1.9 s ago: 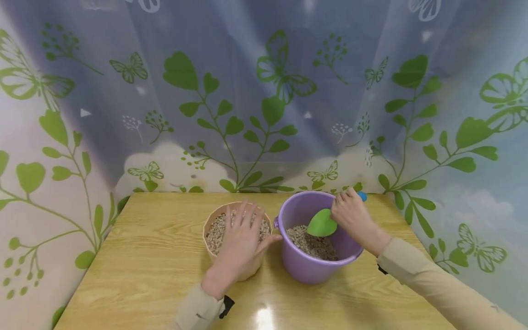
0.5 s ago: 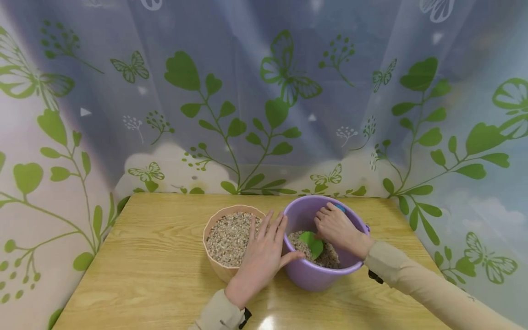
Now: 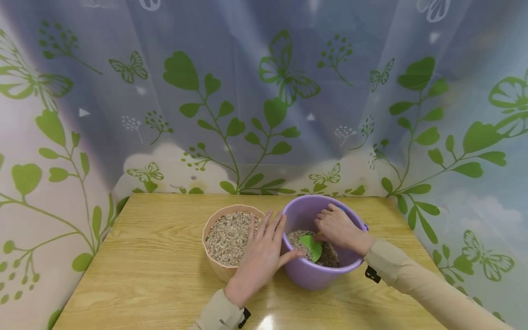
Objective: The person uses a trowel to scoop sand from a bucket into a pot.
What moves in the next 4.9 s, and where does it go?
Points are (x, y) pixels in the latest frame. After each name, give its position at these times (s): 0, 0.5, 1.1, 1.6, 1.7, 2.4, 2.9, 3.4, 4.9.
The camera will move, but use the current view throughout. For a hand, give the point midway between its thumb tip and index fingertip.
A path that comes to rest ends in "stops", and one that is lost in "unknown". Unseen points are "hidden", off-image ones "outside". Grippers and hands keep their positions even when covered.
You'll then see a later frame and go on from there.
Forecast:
green trowel with yellow and blue handle: (314, 243) (316, 235) (327, 228) (331, 226) (331, 226) (332, 221) (322, 215) (283, 215) (267, 218)
left hand: (293, 230) (292, 230) (292, 229) (292, 229) (292, 229) (235, 221) (215, 231) stops
right hand: (315, 231) (320, 227) (332, 224) (336, 224) (337, 224) (339, 219) (328, 211) (290, 210) (274, 204)

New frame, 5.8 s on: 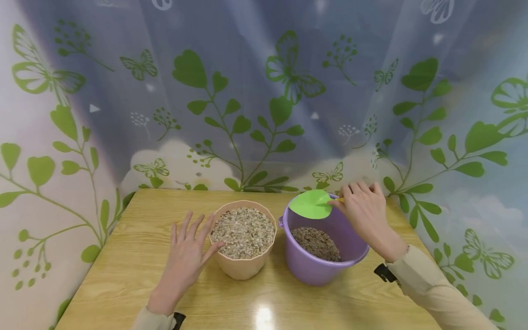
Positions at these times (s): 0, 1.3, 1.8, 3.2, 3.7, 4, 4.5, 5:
green trowel with yellow and blue handle: (323, 204) (329, 229) (326, 235) (319, 245) (319, 228) (326, 226) (332, 224) (331, 224)
left hand: (222, 226) (296, 227) stops
right hand: (332, 197) (330, 210) (326, 220) (320, 235) (325, 223) (332, 222) (338, 223) (338, 224)

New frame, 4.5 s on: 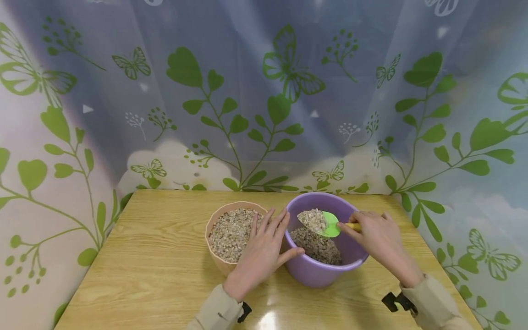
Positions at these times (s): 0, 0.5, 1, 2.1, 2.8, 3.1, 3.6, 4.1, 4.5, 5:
green trowel with yellow and blue handle: (332, 225) (332, 226) (335, 224) (313, 210) (260, 212) (249, 217) (243, 213) (257, 205) (265, 197) (293, 192)
left hand: (294, 227) (294, 228) (268, 217) (221, 226) stops
right hand: (338, 225) (338, 226) (341, 223) (320, 209) (269, 208) (260, 210) (252, 208) (265, 200) (275, 191) (306, 189)

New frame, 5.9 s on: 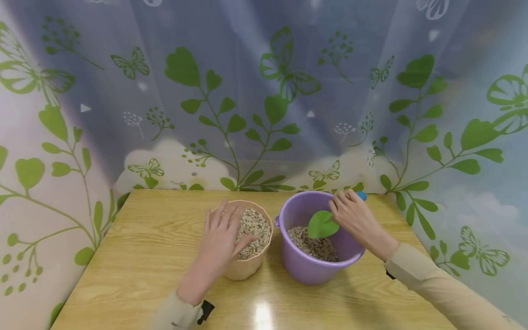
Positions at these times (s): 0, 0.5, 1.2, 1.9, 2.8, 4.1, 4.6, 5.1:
green trowel with yellow and blue handle: (328, 221) (325, 226) (328, 240) (324, 246) (314, 238) (324, 227) (325, 221) (312, 210)
left hand: (252, 217) (292, 223) (291, 224) unknown
right hand: (330, 210) (322, 206) (324, 226) (321, 233) (315, 229) (331, 226) (332, 222) (320, 210)

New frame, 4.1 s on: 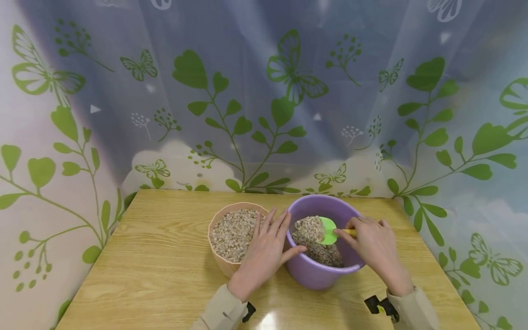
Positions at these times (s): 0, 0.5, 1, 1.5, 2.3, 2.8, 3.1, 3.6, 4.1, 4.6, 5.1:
green trowel with yellow and blue handle: (330, 231) (330, 224) (318, 213) (286, 209) (255, 217) (253, 211) (262, 208) (274, 207) (283, 198) (320, 210) (339, 223)
right hand: (337, 229) (338, 226) (326, 214) (294, 208) (266, 214) (263, 208) (272, 204) (282, 198) (296, 194) (331, 206) (346, 216)

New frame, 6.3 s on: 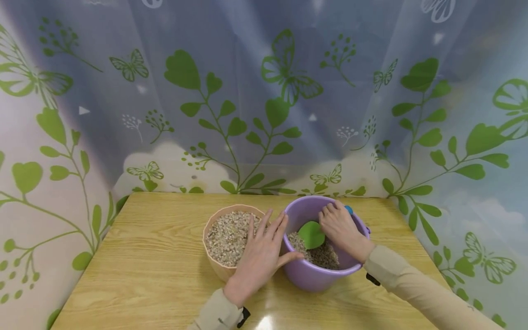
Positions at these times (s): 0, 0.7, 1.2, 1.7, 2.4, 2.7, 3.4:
green trowel with yellow and blue handle: (317, 232) (313, 246) (314, 239) (325, 228) (330, 229) stops
right hand: (320, 220) (316, 235) (321, 232) (332, 226) (338, 229) stops

